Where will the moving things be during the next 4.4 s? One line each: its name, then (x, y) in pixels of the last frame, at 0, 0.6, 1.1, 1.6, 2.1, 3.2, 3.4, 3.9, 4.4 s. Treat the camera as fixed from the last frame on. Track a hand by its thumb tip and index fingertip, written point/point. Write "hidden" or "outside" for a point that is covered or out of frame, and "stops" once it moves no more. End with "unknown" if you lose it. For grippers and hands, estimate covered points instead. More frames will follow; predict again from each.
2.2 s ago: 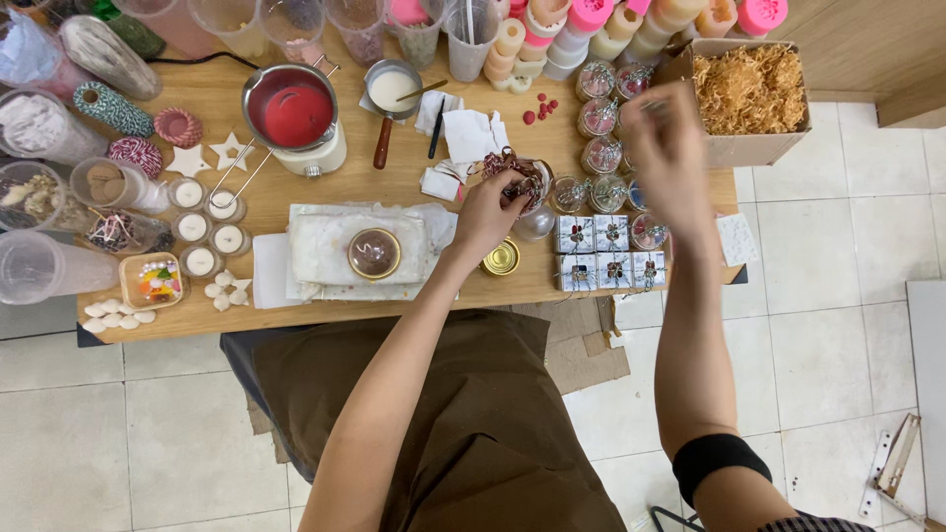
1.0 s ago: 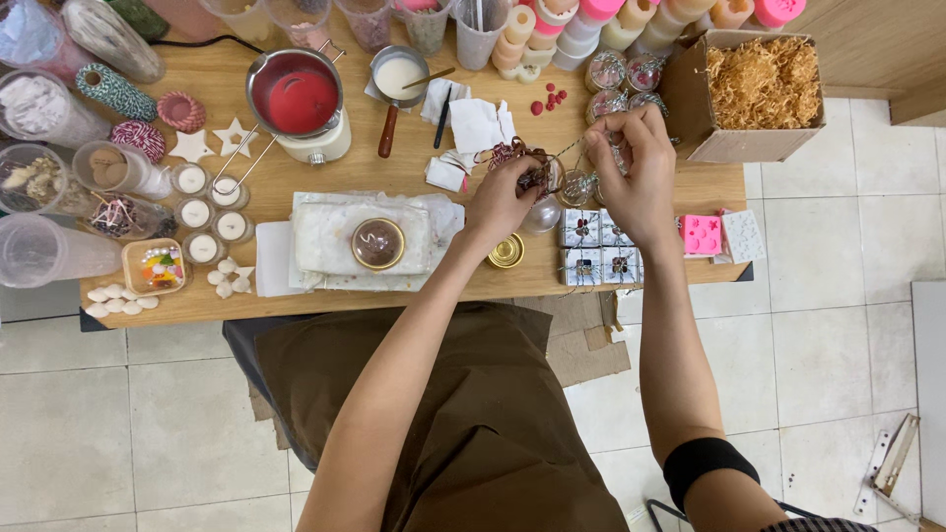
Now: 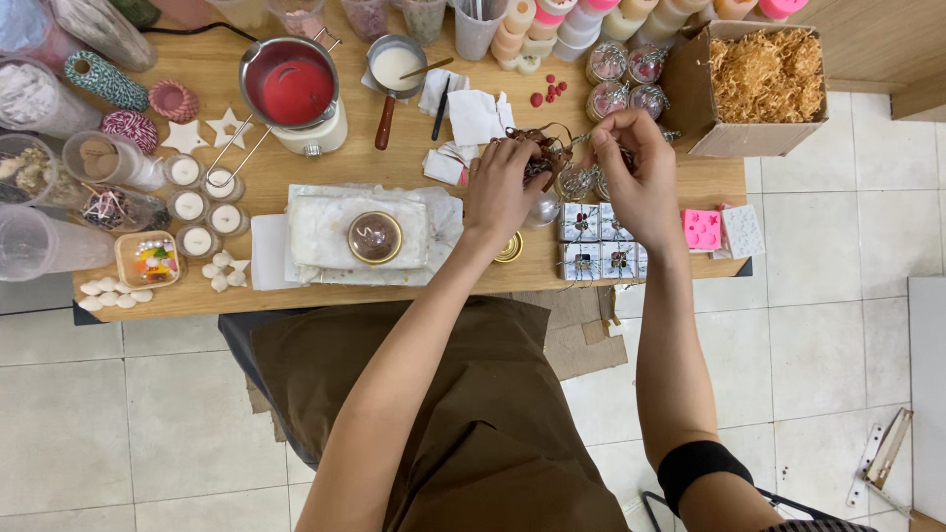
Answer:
green and white twine: (582, 139) (589, 137) (589, 134) (642, 111) (554, 181) (505, 267) (480, 268) (442, 282) (449, 284)
left hand: (545, 178)/(534, 152) (543, 170)/(529, 167) (526, 182)/(535, 165) (527, 174)/(530, 146) (483, 244)/(501, 234) (467, 260)/(498, 250) (433, 237)/(457, 222) (375, 223)/(366, 201) (430, 273)/(433, 224)
right hand: (599, 134)/(600, 135) (608, 125)/(609, 129) (608, 122)/(608, 124) (660, 104)/(659, 110) (596, 153)/(595, 157) (507, 275)/(506, 270) (495, 295)/(499, 289) (489, 321)/(493, 315) (466, 315)/(469, 311)

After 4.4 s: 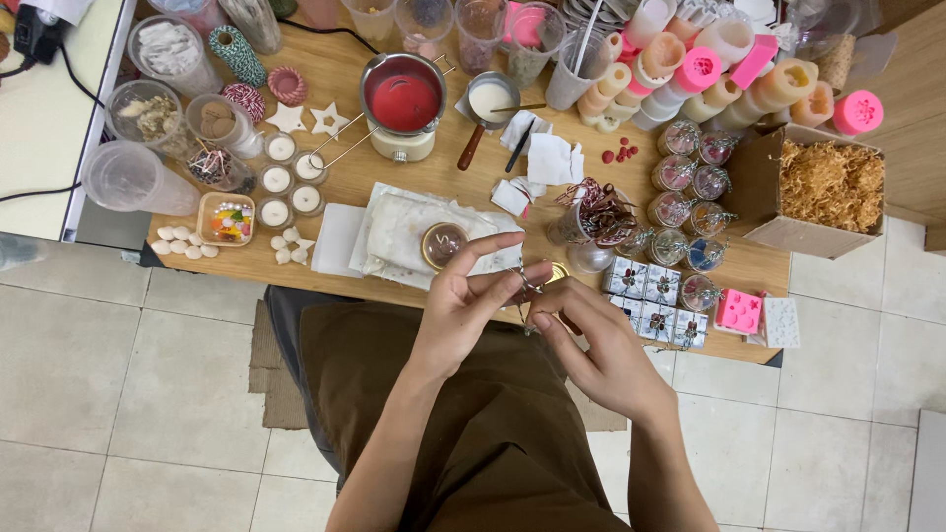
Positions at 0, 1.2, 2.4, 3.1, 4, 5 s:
green and white twine: (528, 291) (460, 287) (450, 301) (449, 243) (452, 275) hidden
gold-rimmed candle jar with clear dome: (443, 245) (443, 245) (443, 245) (443, 245) (451, 246) (467, 258)
left hand: (515, 277)/(521, 237) (314, 275)/(292, 241) (432, 294)/(428, 269) (410, 227)/(394, 207) (436, 217)/(414, 191) (471, 254)/(474, 243)
right hand: (539, 321)/(540, 318) (631, 283)/(636, 327) (453, 291)/(464, 288) (483, 250)/(487, 246) (450, 280)/(458, 211) (480, 292)/(480, 217)

